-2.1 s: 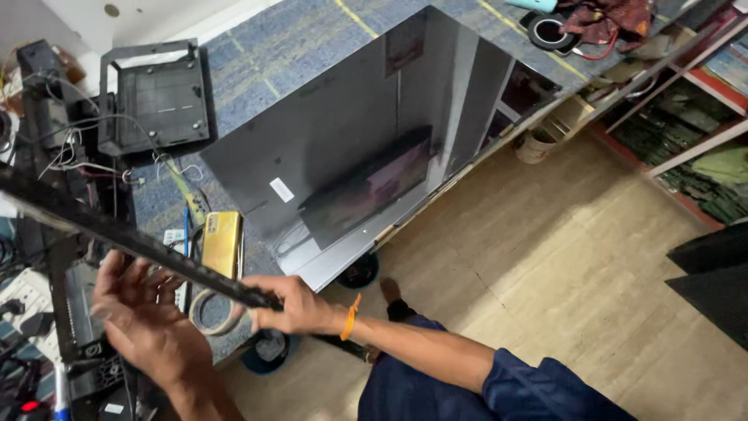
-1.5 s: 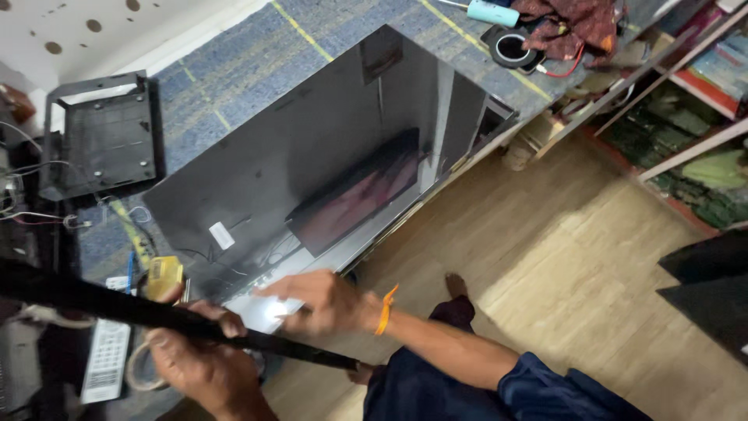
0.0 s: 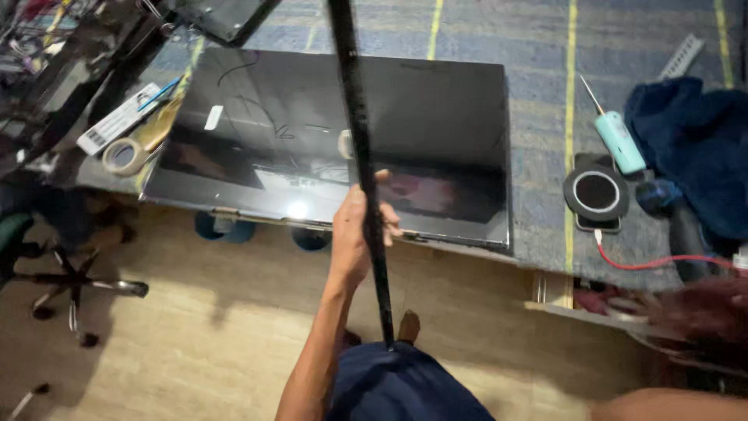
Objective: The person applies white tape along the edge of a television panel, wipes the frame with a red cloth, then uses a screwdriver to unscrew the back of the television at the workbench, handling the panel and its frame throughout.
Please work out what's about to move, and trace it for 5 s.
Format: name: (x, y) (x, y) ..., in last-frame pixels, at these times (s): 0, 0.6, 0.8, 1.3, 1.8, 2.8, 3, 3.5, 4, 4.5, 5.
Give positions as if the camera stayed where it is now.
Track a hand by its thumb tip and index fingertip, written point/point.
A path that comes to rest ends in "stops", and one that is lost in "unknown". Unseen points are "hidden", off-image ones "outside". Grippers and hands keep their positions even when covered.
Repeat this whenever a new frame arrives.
long black TV bezel strip: (360, 152) (247, 243) (116, 276) outside outside outside outside outside outside outside outside
red patterned cloth: (701, 322) (235, 345) (177, 352) (69, 412) outside outside (107, 407) outside (156, 396) outside outside
left hand: (356, 192)/(382, 174) (219, 337)/(236, 292) (153, 358)/(120, 320) outside outside outside outside outside outside outside outside
right hand: (677, 296)/(690, 285) (192, 369)/(196, 328) (135, 345)/(117, 329) outside outside outside (62, 414)/(5, 399) (69, 418)/outside (128, 387)/(71, 389) outside outside

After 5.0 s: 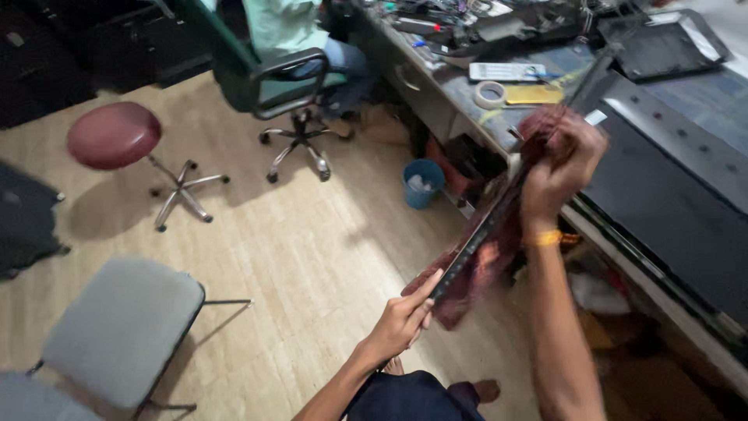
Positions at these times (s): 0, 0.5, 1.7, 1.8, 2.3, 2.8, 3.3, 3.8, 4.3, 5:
long black TV bezel strip: (485, 228) (485, 217) (442, 232) (450, 220) (463, 226) (407, 209) (425, 184) (407, 176) (410, 146) (404, 97)
red patterned cloth: (497, 228) (507, 165) (614, 134) (626, 135) (443, 233) (447, 272) (470, 173) (430, 187) (431, 192) (424, 173)
left hand: (430, 303)/(439, 273) (415, 318)/(421, 289) (391, 322)/(398, 298) (393, 315)/(401, 293) (424, 258)/(426, 244) (412, 177)/(423, 161) (427, 165)/(423, 139) (403, 159)/(402, 131) (402, 143)/(416, 113) (379, 89)/(406, 74)
right hand: (553, 151)/(562, 132) (594, 60)/(611, 56) outside (674, 68)/(686, 61) (486, 183)/(479, 174) (451, 230)/(452, 227) (441, 159)/(454, 134) (421, 150)/(426, 126) (433, 147)/(426, 119) (421, 150)/(416, 119)

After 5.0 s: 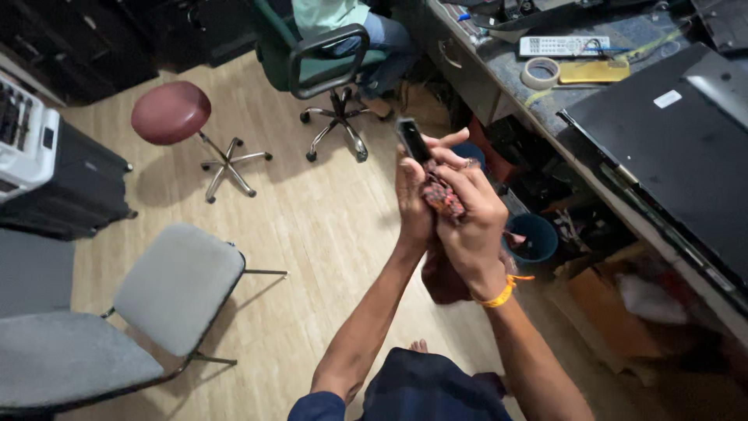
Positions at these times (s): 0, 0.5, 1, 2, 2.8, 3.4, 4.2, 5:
long black TV bezel strip: (427, 164) (396, 187) (386, 174) (369, 157) (337, 158) (328, 148) (344, 153) (324, 181)
red patterned cloth: (446, 234) (525, 272) (494, 273) (432, 284) (441, 304) (433, 295) (425, 288) (507, 352)
left hand: (400, 160)/(432, 136) (323, 148)/(350, 124) (300, 136)/(325, 109) (377, 187)/(407, 182) (351, 183)/(382, 176) (323, 160)/(355, 156) (331, 159)/(363, 151) (283, 172)/(309, 160)
right hand: (445, 206)/(441, 179) (425, 225)/(425, 198) (461, 249)/(472, 223) (434, 250)/(429, 229) (451, 268)/(448, 249) (442, 270)/(445, 250) (441, 263)/(439, 242) (527, 310)/(536, 302)

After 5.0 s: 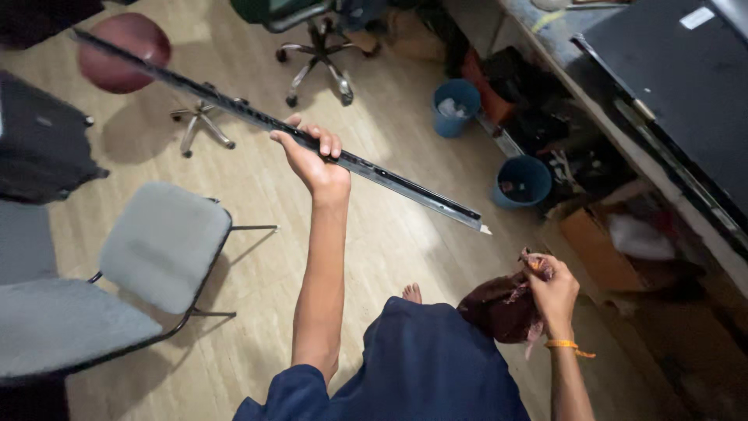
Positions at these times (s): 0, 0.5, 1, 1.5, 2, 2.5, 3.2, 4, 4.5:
long black TV bezel strip: (316, 143) (348, 156) (594, 207) outside outside outside (726, 154) (712, 163) (719, 204)
red patterned cloth: (505, 304) outside hidden hidden hidden hidden hidden hidden hidden
left hand: (269, 136)/(297, 120) (347, 165)/(356, 157) (556, 244)/(549, 224) (598, 275)/(602, 250) (536, 163)/(523, 149) (644, 256)/(661, 241) (584, 47)/(583, 42) (569, 59)/(572, 57) (553, 63)/(553, 58)
right hand: (526, 264)/(535, 256) outside outside outside outside outside (716, 201)/(729, 168) (704, 209)/(718, 176) (691, 221)/(704, 182)

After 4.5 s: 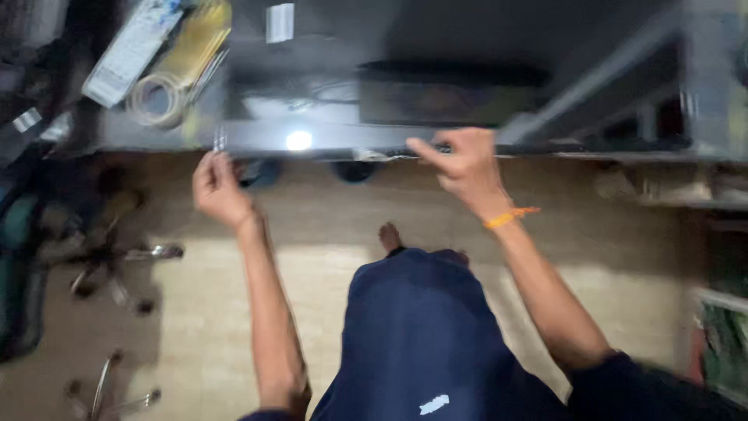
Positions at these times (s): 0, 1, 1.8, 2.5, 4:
long black TV bezel strip: (438, 152) (452, 145) (449, 139) (440, 157) (440, 157)
left hand: (221, 157)/(216, 152) (228, 148)/(227, 152) (236, 149)/(232, 145) (327, 182)/(332, 179) (375, 182)/(358, 170)
right hand: (442, 164)/(413, 144) (703, 107)/(687, 109) (717, 139)/(705, 143) (441, 178)/(442, 166) (412, 202)/(401, 157)

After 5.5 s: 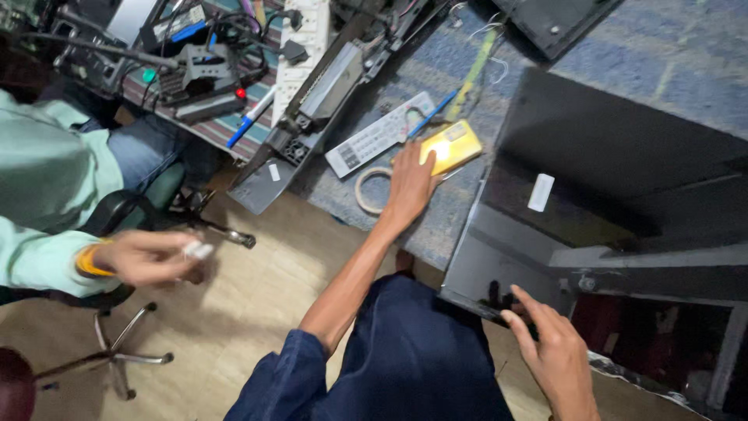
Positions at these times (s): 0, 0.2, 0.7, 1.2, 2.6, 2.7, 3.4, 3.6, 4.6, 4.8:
left hand: (439, 178)/(433, 151) (441, 181)/(435, 153) (446, 196)/(442, 174) (443, 200)/(445, 171) (407, 225)/(419, 206) (403, 219)/(413, 208) (445, 240)/(445, 228) (454, 237)/(452, 233) (408, 198)/(423, 194) (421, 181)/(437, 178)
right hand: (505, 315)/(516, 285) (504, 308)/(514, 279) (458, 278)/(463, 250) (462, 272)/(469, 247) (512, 245)/(520, 229) (509, 246)/(516, 230) (469, 178)/(471, 172) (457, 182)/(460, 178) (450, 173)/(456, 172) (438, 188)/(440, 180)

